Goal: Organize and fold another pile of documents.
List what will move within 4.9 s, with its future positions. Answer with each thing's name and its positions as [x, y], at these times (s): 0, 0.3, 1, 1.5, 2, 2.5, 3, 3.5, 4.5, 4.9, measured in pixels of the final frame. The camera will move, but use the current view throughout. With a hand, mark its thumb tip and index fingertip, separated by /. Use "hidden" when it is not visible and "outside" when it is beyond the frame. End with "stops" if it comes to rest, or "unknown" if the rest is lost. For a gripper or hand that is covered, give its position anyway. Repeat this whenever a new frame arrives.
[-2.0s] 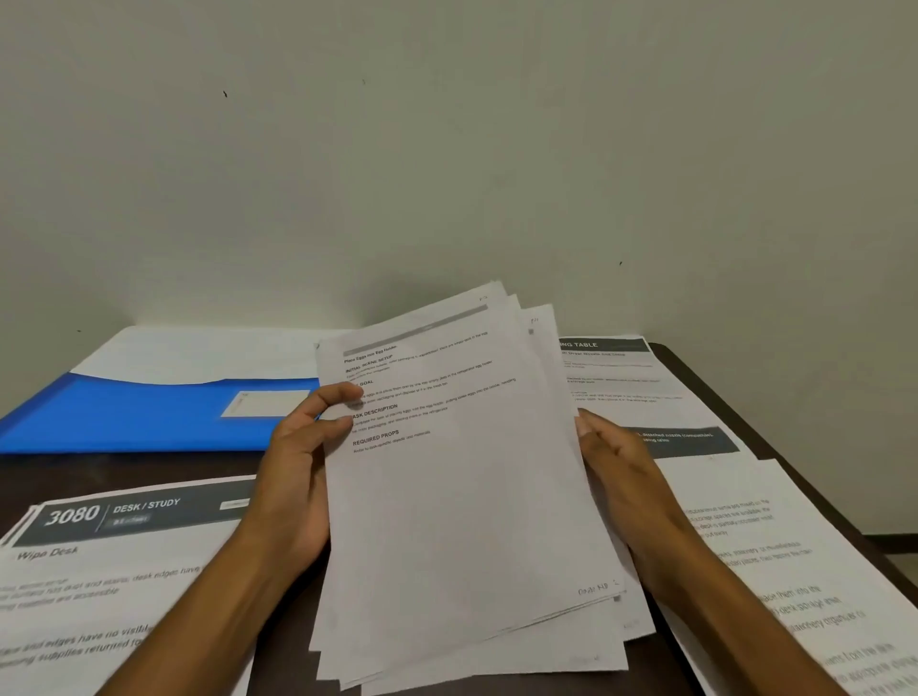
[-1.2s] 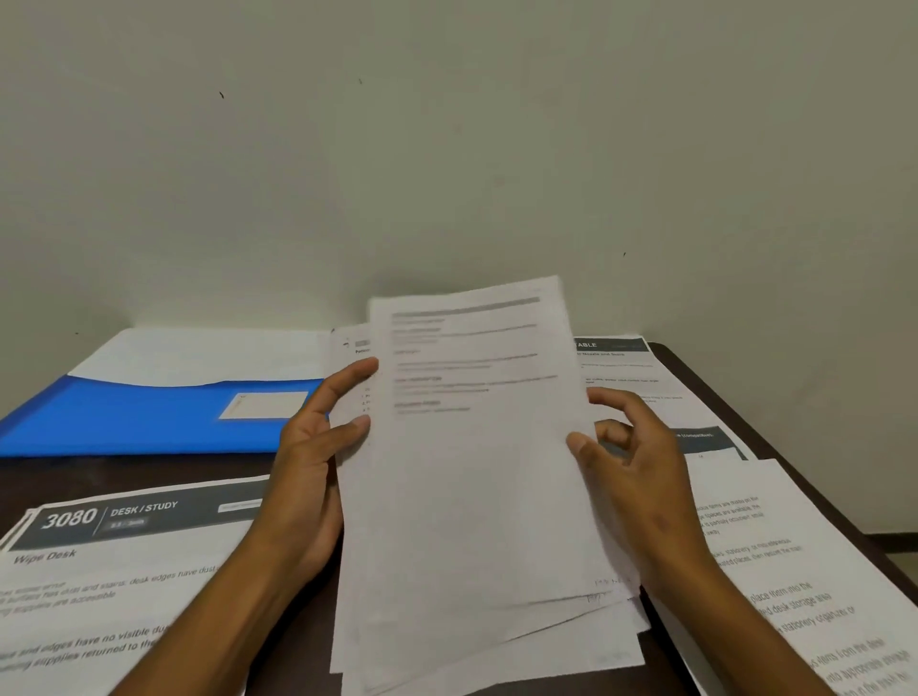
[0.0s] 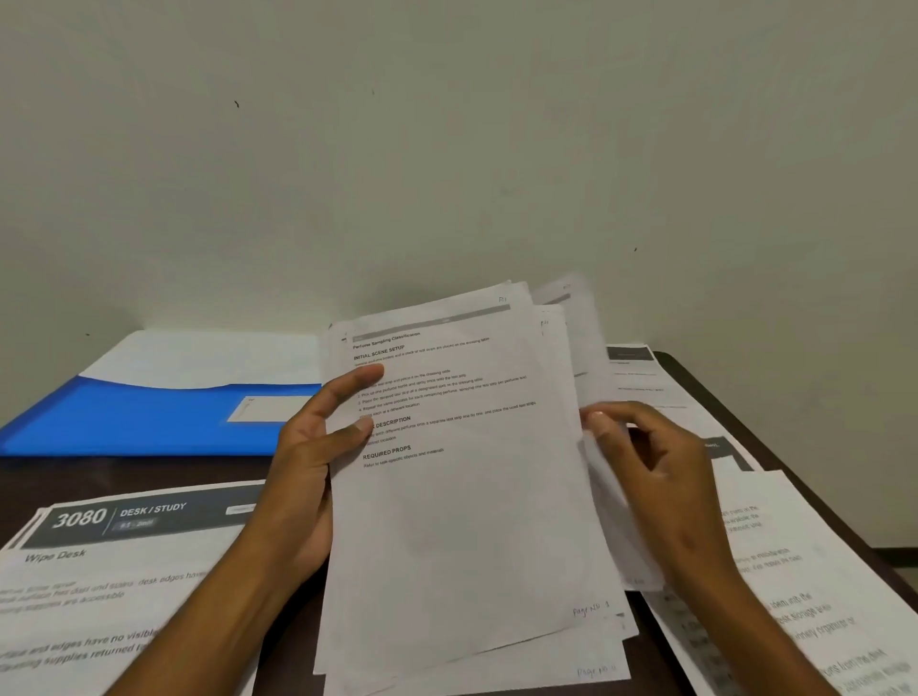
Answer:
stack of white printed sheets: [466, 488] [474, 489] [453, 492] [418, 504] [451, 501] [465, 497] [453, 483] [462, 493] hidden hidden
left hand: [376, 421]/[378, 372] [391, 428]/[386, 368] [371, 430]/[374, 379] [365, 417]/[389, 393] [336, 387]/[393, 393] [386, 427]/[392, 399] [371, 421]/[380, 395] [356, 428]/[365, 400] unknown
right hand: [596, 421]/[588, 411] [564, 441]/[582, 445] [804, 407]/[837, 429] [628, 436]/[632, 375] [607, 442]/[595, 403] [562, 441]/[561, 426] [610, 405]/[585, 405] [539, 452]/[570, 410] [836, 439]/[839, 418] [721, 405]/[710, 397]

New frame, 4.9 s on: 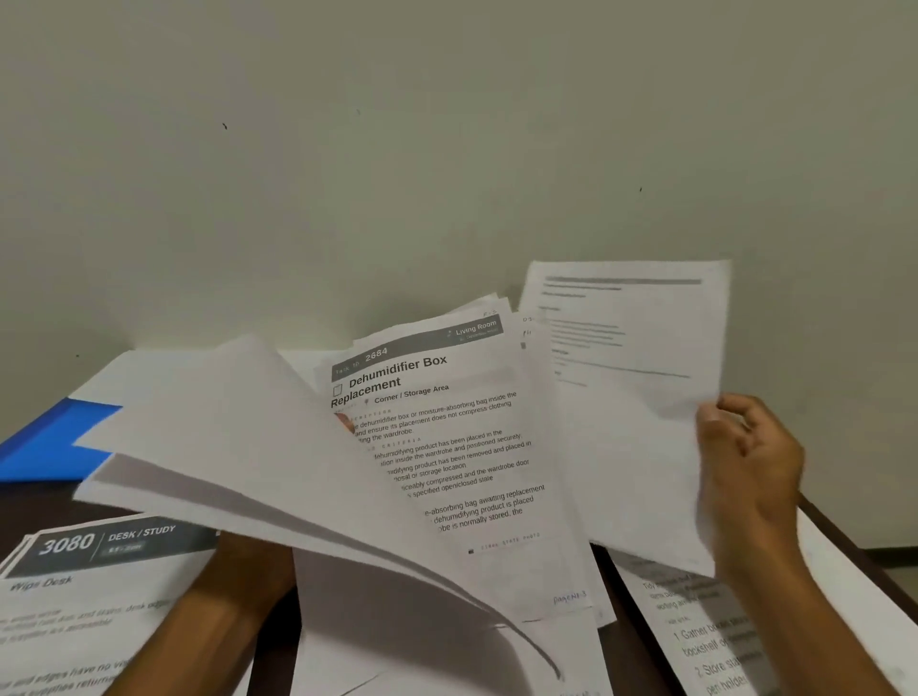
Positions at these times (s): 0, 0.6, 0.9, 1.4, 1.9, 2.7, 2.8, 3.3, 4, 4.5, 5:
stack of white printed sheets: hidden [452, 507] [454, 505] [458, 497] [454, 502] [478, 411] [481, 398] [435, 493] [459, 569] [434, 617] [438, 598]
right hand: [708, 412]/[696, 405] [562, 440]/[546, 425] [541, 468]/[547, 418] [553, 456]/[560, 403] [520, 465]/[508, 448] [556, 447]/[582, 391] [550, 446]/[567, 418] [519, 527]/[516, 517] [536, 532]/[518, 504] [523, 492]/[523, 493] [512, 486]/[513, 464]

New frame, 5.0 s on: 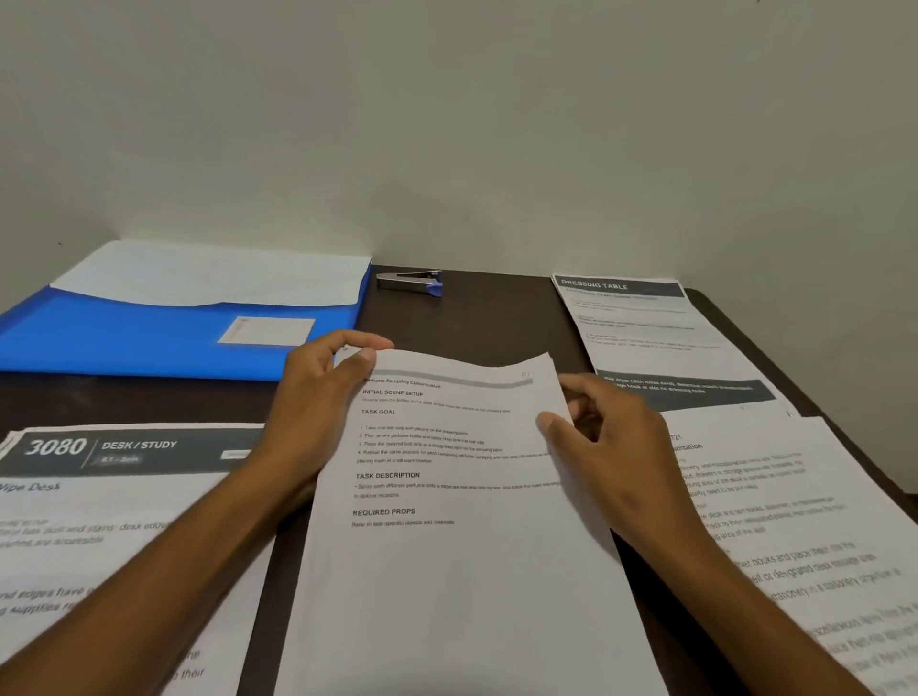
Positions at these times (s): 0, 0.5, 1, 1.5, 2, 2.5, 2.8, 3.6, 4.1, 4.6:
stack of white printed sheets: [459, 517] [469, 511] [462, 523] [469, 522] [474, 515] [481, 494] [477, 511] [485, 508] [487, 499] [476, 489]
left hand: [370, 348]/[386, 345] [381, 366]/[395, 339] [394, 382]/[417, 346] [389, 382]/[395, 367] [392, 377]/[397, 362] [384, 370]/[399, 331] [388, 381]/[407, 341] [404, 392]/[406, 353] [383, 368]/[402, 358] [378, 379]/[401, 339]
right hand: [545, 409]/[546, 386] [571, 383]/[582, 386] [503, 454]/[507, 453] [589, 380]/[600, 372] [561, 397]/[586, 385] [570, 381]/[580, 377] [516, 424]/[516, 429] [551, 417]/[570, 399] [577, 385]/[600, 387] [585, 371]/[591, 390]

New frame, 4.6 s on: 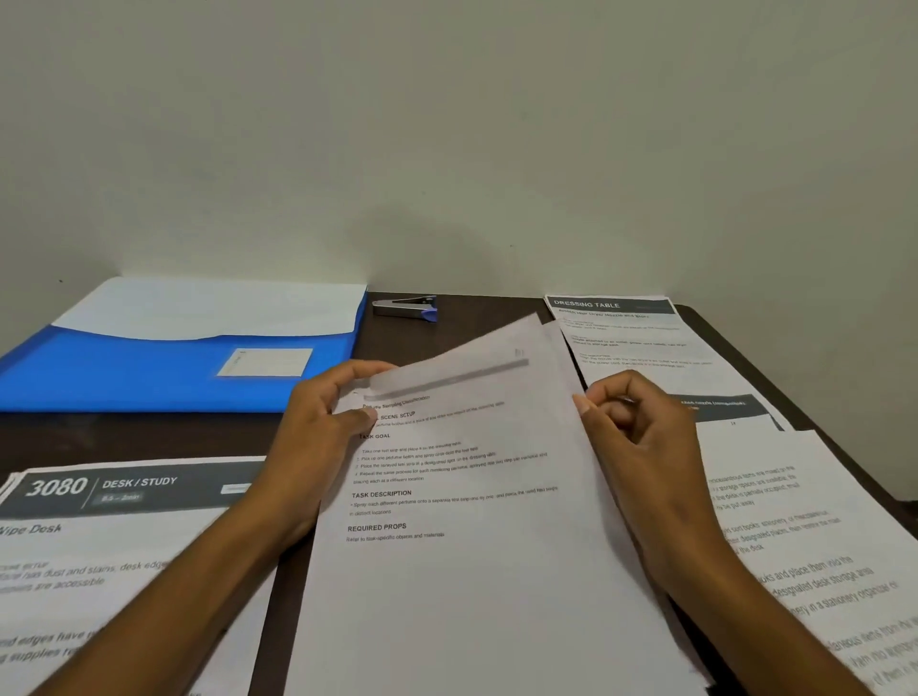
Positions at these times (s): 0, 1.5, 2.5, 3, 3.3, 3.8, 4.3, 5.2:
left hand: [374, 408]/[396, 367] [372, 410]/[386, 397] [385, 412]/[376, 390] [379, 402]/[388, 393] [373, 405]/[385, 385] [373, 403]/[377, 365] [394, 401]/[382, 369] [371, 392]/[378, 393]
right hand: [577, 395]/[584, 414] [562, 420]/[574, 423] [554, 431]/[574, 409] [561, 423]/[575, 425] [567, 412]/[574, 418] [567, 414]/[584, 409] [534, 458]/[509, 480] [564, 420]/[577, 420]

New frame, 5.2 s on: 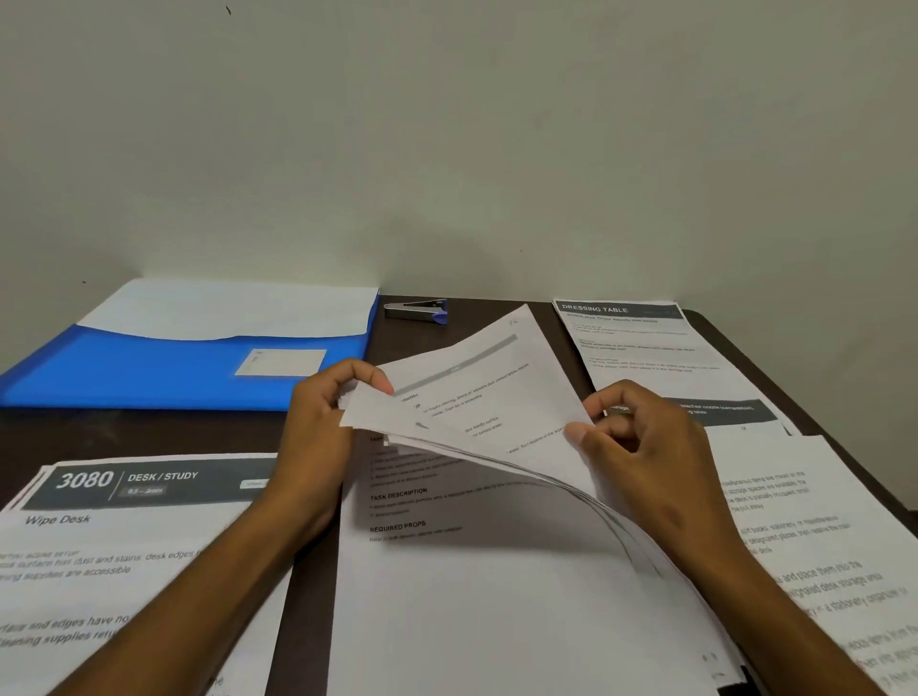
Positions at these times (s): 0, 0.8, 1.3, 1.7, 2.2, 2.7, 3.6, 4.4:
stack of white printed sheets: [495, 517] [499, 513] [502, 511] [492, 504] [488, 501] [492, 509] [524, 446] [550, 413]
right hand: [574, 421]/[586, 421] outside [650, 381]/[631, 386] [602, 400]/[577, 420] [570, 408]/[564, 404] [572, 418]/[580, 391] [619, 354]/[610, 328] [649, 460]/[664, 409]

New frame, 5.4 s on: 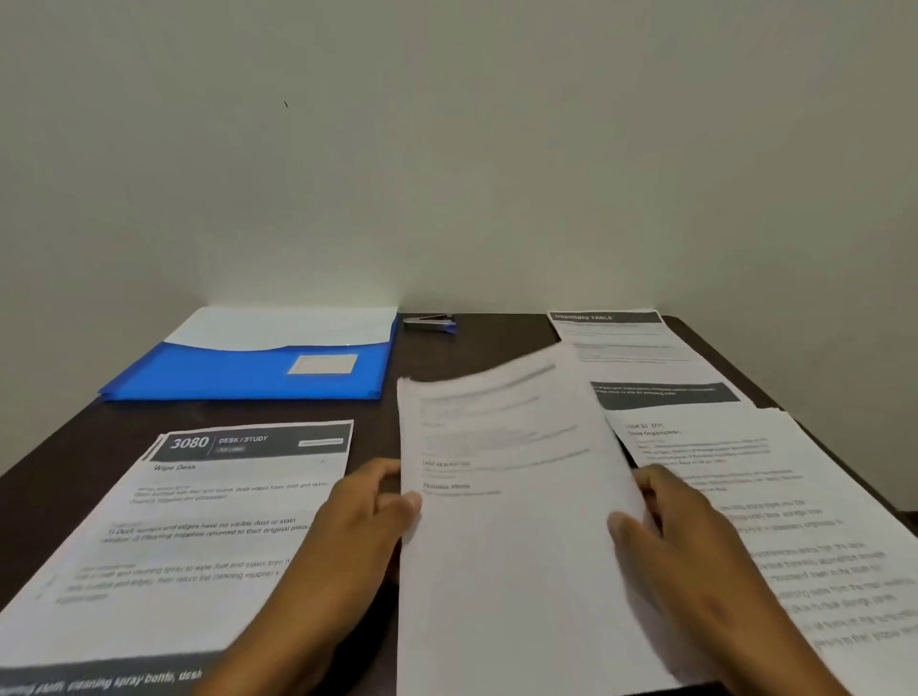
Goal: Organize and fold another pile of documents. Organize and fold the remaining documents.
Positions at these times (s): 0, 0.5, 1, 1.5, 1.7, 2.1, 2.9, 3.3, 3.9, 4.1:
stack of white printed sheets: [516, 531] [517, 539] [539, 373] [538, 535] [538, 539] [526, 554] [520, 541] stops
document stack with dark 3080 header: [186, 560] [186, 560] [186, 560] [186, 560] [186, 560] [186, 560] [186, 560] [228, 601] [224, 563] [172, 402]
left hand: [418, 480]/[433, 473] [410, 493]/[437, 525] [426, 397]/[466, 378] [440, 493]/[465, 495] [432, 486]/[456, 491] [401, 506]/[431, 481] [150, 477]/[138, 461] [58, 541]/[29, 575] [72, 513]/[90, 515] outside
right hand: [616, 515]/[610, 499] [603, 513]/[608, 515] [629, 420]/[642, 369] [619, 502]/[610, 467] [623, 511]/[619, 471] [625, 504]/[625, 506] [452, 515]/[456, 476] [319, 547]/[325, 551] [302, 556]/[306, 556] [277, 462]/[312, 411]

